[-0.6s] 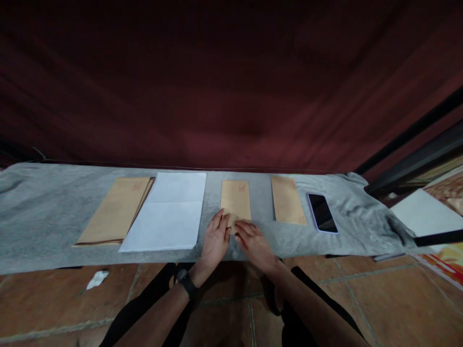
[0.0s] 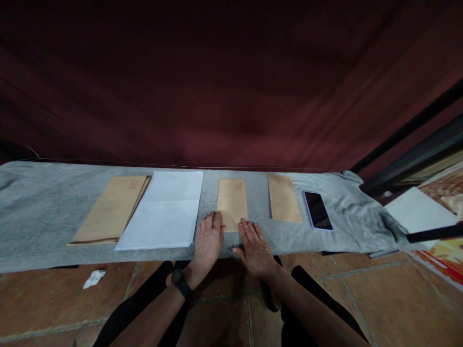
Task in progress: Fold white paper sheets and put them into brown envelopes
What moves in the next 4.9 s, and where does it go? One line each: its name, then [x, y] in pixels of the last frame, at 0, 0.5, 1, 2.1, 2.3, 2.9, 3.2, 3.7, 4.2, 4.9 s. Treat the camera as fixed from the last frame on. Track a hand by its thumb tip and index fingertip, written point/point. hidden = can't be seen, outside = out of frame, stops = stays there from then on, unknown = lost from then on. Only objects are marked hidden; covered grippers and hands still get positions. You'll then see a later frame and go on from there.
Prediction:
brown envelope: [232, 203] [232, 202] [248, 193] [242, 196] [239, 191] [236, 202] [237, 205] [236, 207] stops
left hand: [220, 228]/[220, 216] [226, 226]/[220, 213] [235, 215]/[235, 212] [234, 225]/[232, 219] [233, 218]/[229, 214] [233, 224]/[235, 213] [223, 223]/[225, 211] [235, 241]/[237, 225] [244, 259]/[247, 236] [242, 263]/[244, 243]
right hand: [234, 249]/[239, 225] [233, 240]/[239, 221] [248, 215]/[241, 217] [248, 217]/[247, 219] [253, 216]/[249, 211] [231, 235]/[229, 224] [232, 234]/[229, 221] [237, 219]/[233, 209] [237, 197]/[237, 186] [220, 230]/[215, 219]

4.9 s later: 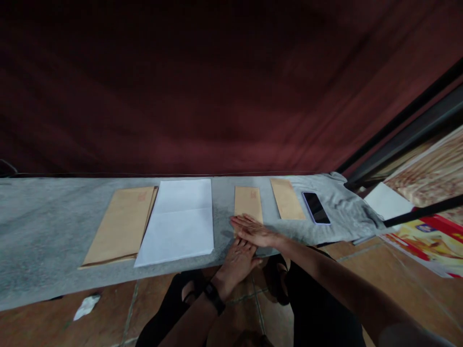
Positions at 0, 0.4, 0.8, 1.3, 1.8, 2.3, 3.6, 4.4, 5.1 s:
brown envelope: [248, 211] [249, 211] [248, 211] [248, 209] [248, 211] [248, 210] [249, 207] [256, 200] [248, 214]
left hand: [262, 261]/[260, 243] [268, 260]/[266, 236] [270, 260]/[269, 236] [273, 259]/[267, 238] [267, 254]/[270, 234] [269, 262]/[268, 237] [241, 231]/[231, 215] [257, 222]/[253, 217] [243, 234]/[234, 220]
right hand: [238, 233]/[230, 223] [240, 207]/[235, 198] [241, 201]/[237, 191] [248, 232]/[238, 221] [244, 198]/[240, 188] [243, 222]/[234, 211] [247, 238]/[245, 232] [269, 209]/[253, 206] [253, 221]/[247, 209]

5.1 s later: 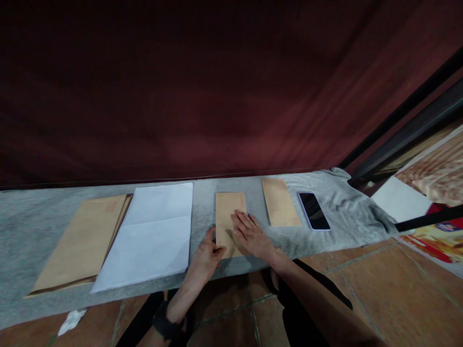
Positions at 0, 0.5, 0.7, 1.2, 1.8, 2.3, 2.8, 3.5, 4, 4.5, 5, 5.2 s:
brown envelope: [231, 223] [232, 223] [232, 223] [230, 224] [230, 222] [231, 223] [231, 223] [232, 224] [231, 212] [235, 207] [283, 195] [281, 198]
left hand: [225, 247]/[217, 229] [250, 271]/[253, 248] [250, 273]/[253, 249] [253, 278]/[254, 249] [247, 280]/[248, 258] [246, 278]/[252, 253] [240, 283]/[249, 256] [225, 263]/[231, 258] [222, 235]/[217, 225] [239, 231]/[235, 223] [237, 231]/[235, 230] [238, 232]/[235, 232]
right hand: [236, 231]/[231, 217] [235, 217]/[233, 202] [232, 207]/[231, 194] [218, 228]/[211, 214] [225, 248]/[214, 241] [234, 218]/[231, 202] [246, 272]/[242, 246] [254, 251]/[251, 248] [250, 230]/[256, 227] [249, 231]/[245, 233] [283, 212]/[284, 217] [283, 214]/[285, 219]

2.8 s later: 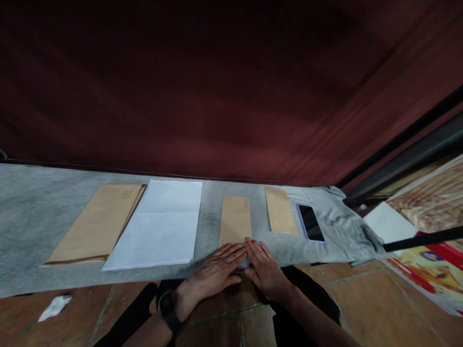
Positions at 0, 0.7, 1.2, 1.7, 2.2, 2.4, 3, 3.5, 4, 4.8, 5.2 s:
brown envelope: [236, 223] [236, 224] [236, 213] [240, 208] [283, 203] [281, 207] stops
white paper sheet: [161, 221] [161, 221] [161, 221] [161, 221] [161, 221] [161, 221] [161, 221] [161, 221] [163, 223] [186, 234] [231, 229]
left hand: [239, 280]/[249, 255] [226, 260]/[232, 256] [228, 232]/[222, 224] [245, 230]/[240, 223] [242, 230]/[238, 230] [243, 231]/[239, 232] [238, 237]/[238, 237] [233, 238]/[235, 238] [192, 236]/[177, 223] [215, 244]/[218, 239] [244, 244]/[244, 240]
right hand: [245, 271]/[243, 246] [254, 253]/[251, 249] [254, 230]/[258, 229] [253, 231]/[248, 234] [283, 219]/[284, 224] [283, 221]/[285, 226] [284, 227]/[282, 231] [284, 231]/[283, 234] [257, 234]/[255, 236] [240, 229]/[236, 232] [248, 227]/[247, 223]

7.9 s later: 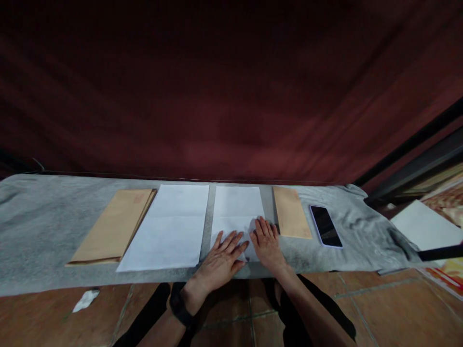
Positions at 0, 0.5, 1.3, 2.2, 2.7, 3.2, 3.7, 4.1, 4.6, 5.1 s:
left hand: [243, 261]/[250, 245] [236, 225]/[233, 213] [240, 199]/[236, 191] [231, 221]/[227, 208] [237, 249]/[235, 231] [242, 222]/[239, 209] [234, 199]/[229, 190] [240, 201]/[242, 192] [232, 198]/[227, 189] unknown
right hand: [253, 235]/[254, 222] [236, 214]/[236, 204] [241, 205]/[241, 195] [250, 218]/[253, 206] [244, 244]/[245, 227] [252, 221]/[253, 208] [250, 215]/[254, 205] [243, 198]/[244, 191] [253, 197]/[259, 190] [260, 209]/[262, 203]

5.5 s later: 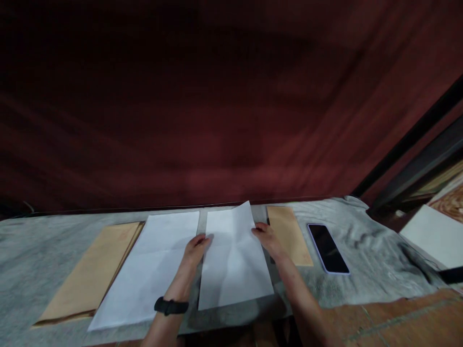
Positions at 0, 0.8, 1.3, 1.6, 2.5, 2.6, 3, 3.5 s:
white paper sheet: [233, 253] [227, 233] [232, 263] [231, 267] stops
left hand: [211, 238]/[208, 238] [198, 233]/[197, 229] [201, 285]/[215, 276] [199, 276]/[214, 274] [221, 241]/[218, 228] [227, 241]/[228, 227] [222, 238]/[219, 225] [214, 250]/[210, 239]
right hand: [253, 230]/[250, 233] [261, 219]/[261, 219] [268, 275]/[248, 272] [270, 273]/[252, 266] [246, 237]/[250, 225] [238, 237]/[239, 225] [234, 235]/[237, 223] [252, 243]/[255, 230]

